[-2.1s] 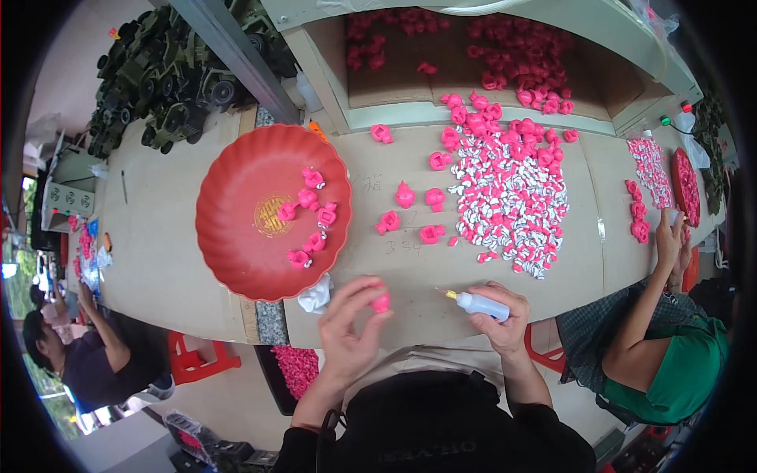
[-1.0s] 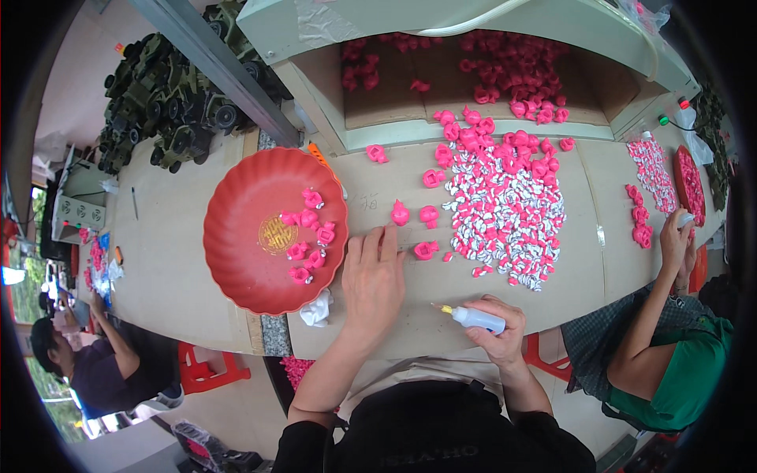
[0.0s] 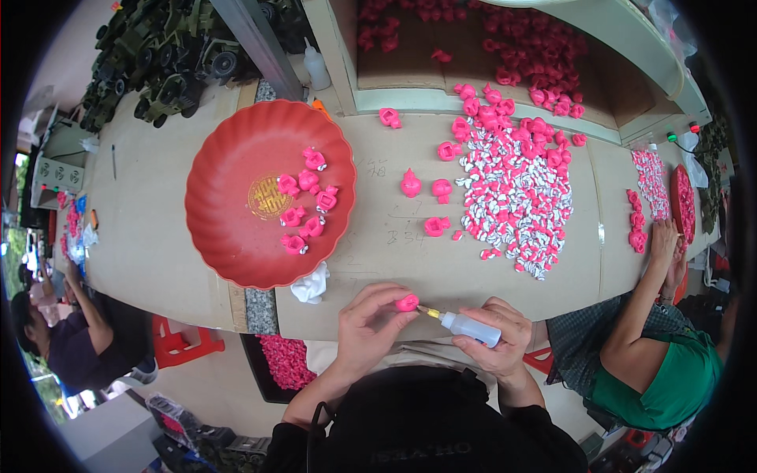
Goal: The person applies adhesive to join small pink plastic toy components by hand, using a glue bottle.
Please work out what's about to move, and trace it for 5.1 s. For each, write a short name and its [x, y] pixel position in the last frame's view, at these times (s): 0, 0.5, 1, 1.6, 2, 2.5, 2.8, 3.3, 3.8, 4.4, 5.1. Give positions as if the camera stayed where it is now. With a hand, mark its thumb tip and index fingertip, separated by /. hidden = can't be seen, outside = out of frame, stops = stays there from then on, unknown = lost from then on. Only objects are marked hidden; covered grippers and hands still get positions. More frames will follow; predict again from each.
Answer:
glue bottle with yellow nozzle: [471, 328] [468, 326] [468, 327] [472, 324] [485, 304] [433, 272] stops
pink plastic toy body: [407, 303] [409, 304] [405, 303] [408, 304] [408, 305] [402, 309] [413, 311] [430, 320] stops
small pink and white toy part: [490, 253] [490, 253] [490, 253] [490, 253] [490, 253] [490, 253] [487, 255] [470, 293] [455, 313] [444, 317] [444, 316]
left hand: [410, 314]/[408, 292] [414, 314]/[411, 293] [405, 312]/[407, 295] [412, 316]/[408, 293] [412, 319]/[408, 295] [405, 323]/[402, 299] [414, 326]/[413, 302] [429, 334]/[432, 311] [430, 335]/[432, 311] [436, 329]/[435, 309] [430, 325]/[437, 307]
right hand: [449, 338]/[463, 307] [446, 335]/[459, 307] [447, 336]/[460, 308] [451, 333]/[464, 305] [462, 321]/[475, 291] [449, 287]/[458, 264] [491, 264]/[494, 252] [468, 301]/[467, 284] [450, 324]/[455, 309] [444, 323]/[446, 313] [447, 331]/[451, 314]

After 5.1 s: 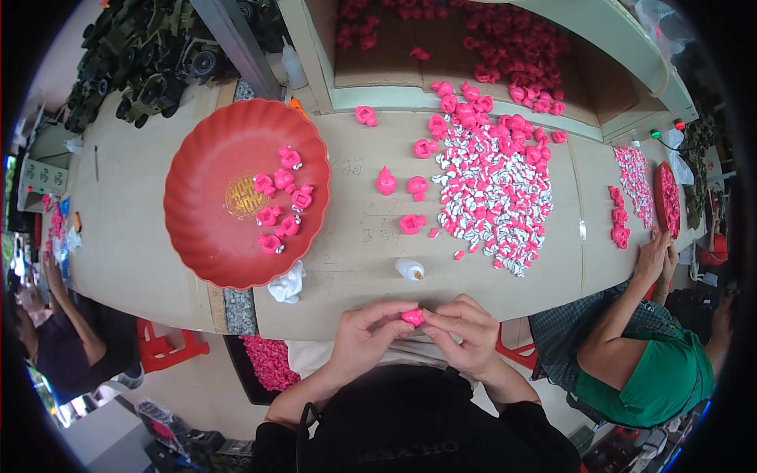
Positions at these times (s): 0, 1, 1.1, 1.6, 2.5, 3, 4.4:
glue bottle with yellow nozzle: [410, 270] [410, 270] [410, 270] [410, 270] [411, 269] [462, 274] [440, 325]
pink plastic toy body: [413, 317] [417, 325] [417, 325] [416, 327] [285, 241] stops
pink plastic toy body: [412, 223] [412, 223] [412, 223] [412, 223] [412, 223] [419, 251] [384, 304]
left hand: [408, 323]/[415, 305] [407, 327]/[425, 313] [408, 328]/[424, 314] [402, 326]/[424, 314] [297, 250]/[290, 223] [419, 265]/[426, 236] [396, 317]/[388, 291]
right hand: [426, 328]/[429, 312] [423, 326]/[421, 321] [423, 326]/[421, 321] [422, 327]/[420, 321] [407, 285]/[418, 254] [439, 283]/[454, 261] [424, 333]/[435, 307]

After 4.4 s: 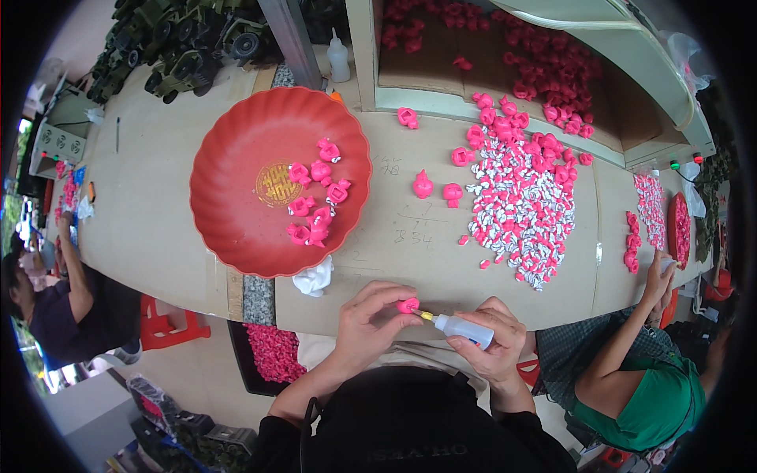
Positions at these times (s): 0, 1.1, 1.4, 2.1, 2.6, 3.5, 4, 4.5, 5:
glue bottle with yellow nozzle: [464, 330] [463, 329] [478, 304] [437, 279] stops
pink plastic toy body: [408, 305] [405, 306] [404, 307] [414, 319] [418, 317] [424, 318] [432, 324] stops
small pink and white toy part: [485, 264] [485, 264] [485, 264] [479, 265] [470, 266] [436, 317] [442, 322] hidden hidden
left hand: [417, 319]/[413, 293] [413, 314]/[411, 297] [408, 316]/[407, 297] [418, 334]/[416, 308] [420, 330]/[421, 307] [427, 331]/[423, 307] [429, 330]/[437, 313] stops
right hand: [444, 338]/[458, 313] [445, 340]/[456, 314] [459, 317]/[470, 289] [485, 271]/[487, 260] [471, 275]/[472, 262] [443, 325]/[443, 313] [444, 330]/[447, 314] [439, 327]/[441, 320] [437, 325]/[439, 319]

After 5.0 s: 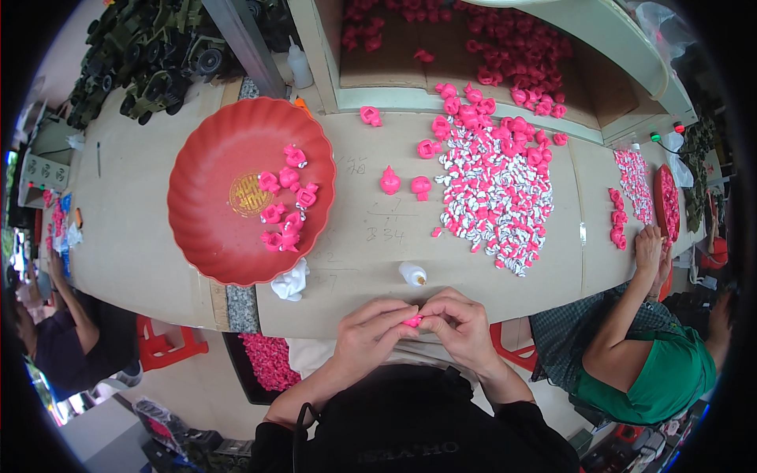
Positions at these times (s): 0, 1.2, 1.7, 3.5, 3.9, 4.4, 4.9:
glue bottle with yellow nozzle: [413, 273] [448, 278] [453, 294] [454, 320] [456, 321] [410, 274] [409, 273]
pink plastic toy body: [412, 320] [311, 204] stops
pink plastic toy body: [389, 182] [405, 242] [399, 296] [389, 298] [391, 296] [385, 308] [393, 311]
left hand: [410, 326]/[413, 307] [406, 246]/[410, 228] [404, 311]/[404, 279] [393, 307]/[392, 291] [395, 305]/[392, 292] [390, 319]/[386, 302] [395, 323]/[393, 301]
right hand: [420, 320]/[421, 314] [426, 285]/[437, 263] [430, 304]/[445, 275] [436, 330]/[445, 306] [436, 332]/[445, 310] [409, 286]/[417, 260] [450, 243]/[443, 231]

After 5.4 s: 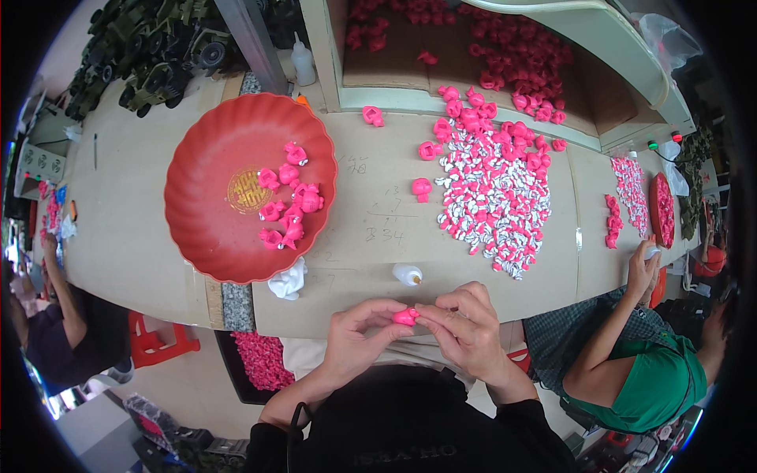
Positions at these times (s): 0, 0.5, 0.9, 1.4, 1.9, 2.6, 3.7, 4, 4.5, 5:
glue bottle with yellow nozzle: [407, 274] [407, 274] [407, 274] [407, 274] [407, 274] [475, 299] [453, 318] [455, 315] [443, 286] [416, 271]
pink plastic toy body: [405, 317] [414, 323] [413, 322] [408, 320] [317, 233] hidden hidden hidden hidden hidden
pink plastic toy body: [421, 187] [421, 187] [421, 187] [421, 187] [421, 187] [411, 250] [395, 292] [392, 291] [387, 295] [387, 302]
left hand: [406, 328]/[404, 306] [407, 327]/[416, 312] [407, 325]/[413, 311] [403, 324]/[408, 310] [323, 246]/[322, 227] [410, 260]/[411, 236] [396, 299]/[401, 283] [394, 299]/[397, 282] [390, 309]/[390, 284] [390, 315]/[389, 289]
right hand: [424, 322]/[420, 308] [425, 326]/[423, 314] [421, 320]/[420, 314] [417, 318]/[415, 313] [425, 297]/[431, 279] [453, 310]/[467, 284] [435, 329]/[445, 307] [436, 325]/[448, 303] [428, 297]/[438, 270] [478, 259]/[483, 251]

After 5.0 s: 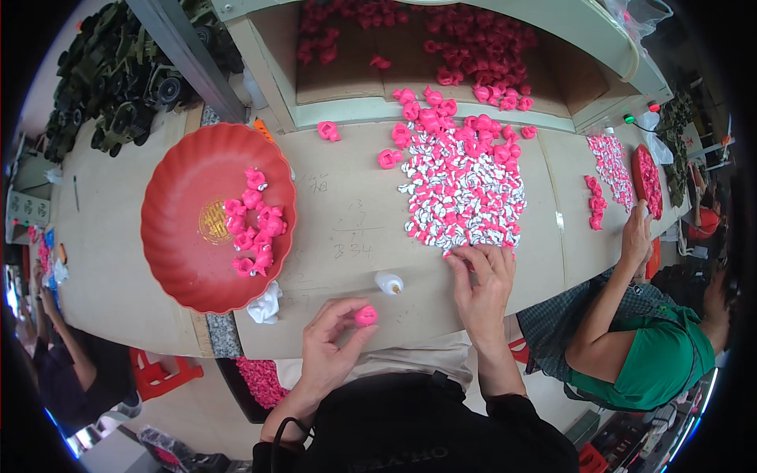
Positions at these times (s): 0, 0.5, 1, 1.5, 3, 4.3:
glue bottle with yellow nozzle: [389, 283] [389, 283] [389, 283] [389, 283] [389, 282] [435, 335]
pink plastic toy body: [365, 316] [382, 321] [387, 324] [397, 330] hidden hidden
pink plastic toy body: [389, 158] [389, 158] [389, 158] [389, 158] [390, 160] [366, 316]
small pink and white toy part: [447, 254] [426, 281] [396, 318] [405, 324] hidden hidden
left hand: [371, 327]/[366, 302] [385, 335]/[381, 312] [390, 336]/[388, 313] [392, 335]/[397, 316] [381, 179]/[387, 155] [381, 326]/[371, 305]
right hand: [454, 261]/[459, 253] [430, 287]/[432, 278] [407, 330]/[405, 320] [406, 335]/[410, 319] [385, 295]/[393, 268] [416, 349]/[425, 318]

